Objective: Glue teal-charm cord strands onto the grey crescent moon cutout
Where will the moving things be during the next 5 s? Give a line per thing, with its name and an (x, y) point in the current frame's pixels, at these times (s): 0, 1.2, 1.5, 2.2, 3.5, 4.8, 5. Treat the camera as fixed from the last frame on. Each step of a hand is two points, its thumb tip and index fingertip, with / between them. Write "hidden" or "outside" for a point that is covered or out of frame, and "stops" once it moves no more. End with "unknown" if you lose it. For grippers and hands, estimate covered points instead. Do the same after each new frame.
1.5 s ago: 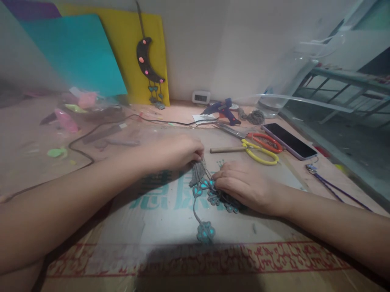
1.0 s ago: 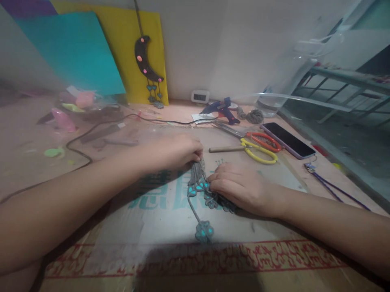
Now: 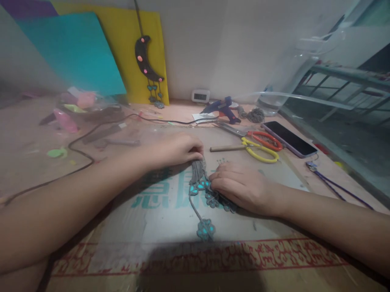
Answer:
thin brown stick: (227, 148) (227, 148) (227, 148) (227, 148) (225, 148) (218, 158) (218, 159)
left hand: (202, 157)/(200, 159) (199, 159)/(196, 162) (199, 160)/(196, 163) (202, 159)/(200, 157) (201, 146)/(197, 154) (194, 160)/(198, 158) (194, 160)/(199, 158)
right hand: (218, 188)/(210, 190) (215, 189)/(209, 191) (215, 189)/(209, 192) (215, 190)/(208, 194) (224, 149)/(222, 146) (221, 160)/(213, 158) (220, 161)/(212, 160)

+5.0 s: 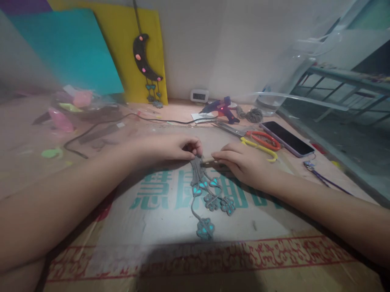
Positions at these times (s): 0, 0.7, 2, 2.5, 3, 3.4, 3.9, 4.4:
grey crescent moon with teal-charm cords: (197, 163) (196, 158) (221, 8) (223, 23) (233, 23) (213, 50) (199, 46) (196, 39)
thin brown stick: (217, 159) (225, 143) (235, 143) stops
left hand: (193, 160)/(198, 158) (193, 161)/(188, 153) unknown
right hand: (219, 160)/(211, 159) (229, 144)/(220, 139) (235, 7)/(231, 35) (240, 25)/(241, 50) (252, 19)/(246, 47) (230, 40)/(229, 64) (210, 72)/(212, 86) (222, 29)/(211, 87)

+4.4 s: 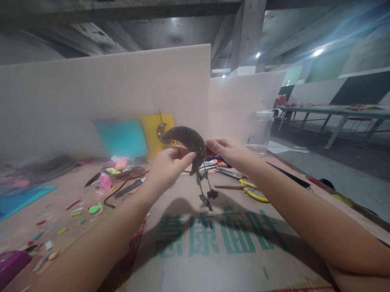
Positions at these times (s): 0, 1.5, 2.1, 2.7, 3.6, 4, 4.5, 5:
grey crescent moon with teal-charm cords: (191, 140) (190, 142) (209, 131) (213, 128) (212, 134) (211, 136) (212, 135) (205, 141)
left hand: (196, 152)/(192, 159) (189, 157)/(185, 161) (212, 173)/(211, 174) (210, 174)/(211, 173) (217, 182)/(219, 175) (213, 177)/(215, 178) (214, 177)/(212, 183) (193, 145)/(194, 142)
right hand: (200, 142)/(203, 156) (197, 149)/(197, 130) (214, 133)/(216, 137) (218, 129)/(218, 132) (214, 131)/(216, 138) (213, 133)/(215, 140) (216, 131)/(217, 139) (208, 136)/(209, 145)

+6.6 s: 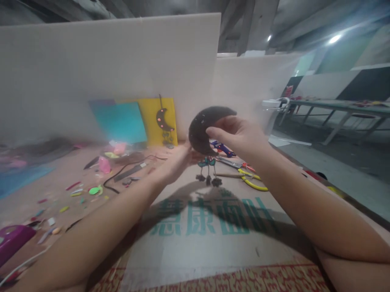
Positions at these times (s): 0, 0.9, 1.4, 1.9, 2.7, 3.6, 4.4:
grey crescent moon with teal-charm cords: (201, 127) (216, 112) (218, 110) (209, 118) (211, 114) (232, 112) (196, 136)
left hand: (190, 128)/(213, 145) (218, 170)/(219, 163) (212, 171)/(209, 161) (216, 171)/(209, 158) (209, 165)/(212, 162) (200, 162)/(203, 161) (196, 140)/(193, 125)
right hand: (205, 130)/(207, 132) (220, 114)/(223, 117) (222, 113)/(225, 116) (214, 119)/(216, 123) (217, 116)/(221, 121) (236, 110)/(239, 116) (199, 140)/(203, 142)

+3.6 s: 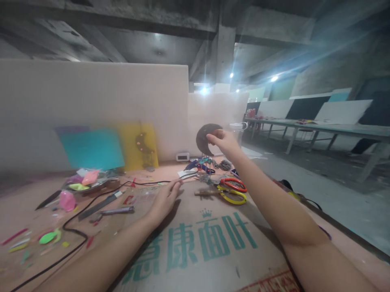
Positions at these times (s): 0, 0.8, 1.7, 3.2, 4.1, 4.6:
grey crescent moon with teal-charm cords: (204, 136) (172, 160) (172, 157) (188, 136) stops
left hand: (180, 183)/(183, 182) (172, 164)/(169, 150) (145, 149)/(147, 151) (195, 188)/(194, 184) (202, 193)/(198, 185) (198, 189)/(195, 181)
right hand: (206, 134)/(210, 139) (174, 164)/(178, 165) (177, 158)/(182, 161) (191, 136)/(198, 140) stops

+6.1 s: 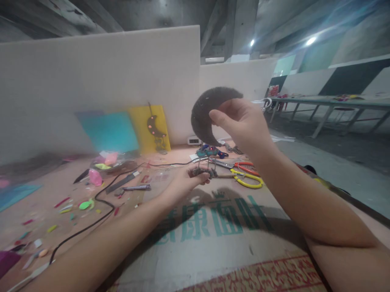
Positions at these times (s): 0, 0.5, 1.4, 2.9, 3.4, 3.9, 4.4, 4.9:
grey crescent moon with teal-charm cords: (202, 111) (200, 112) (199, 112) (203, 110) (206, 108) (223, 112) (194, 134) (187, 160)
left hand: (215, 174)/(210, 173) (214, 177)/(210, 168) (212, 176)/(211, 173) (208, 171)/(205, 161) (202, 169)/(202, 163) (194, 174)/(195, 169) (173, 142)/(184, 148) (189, 165)/(187, 172)
right hand: (207, 112)/(214, 117) (207, 113)/(213, 117) (205, 114)/(212, 117) (208, 111)/(216, 115) (212, 108)/(220, 111) (226, 109)/(233, 113) (198, 133)/(203, 135) (201, 122)/(200, 136)

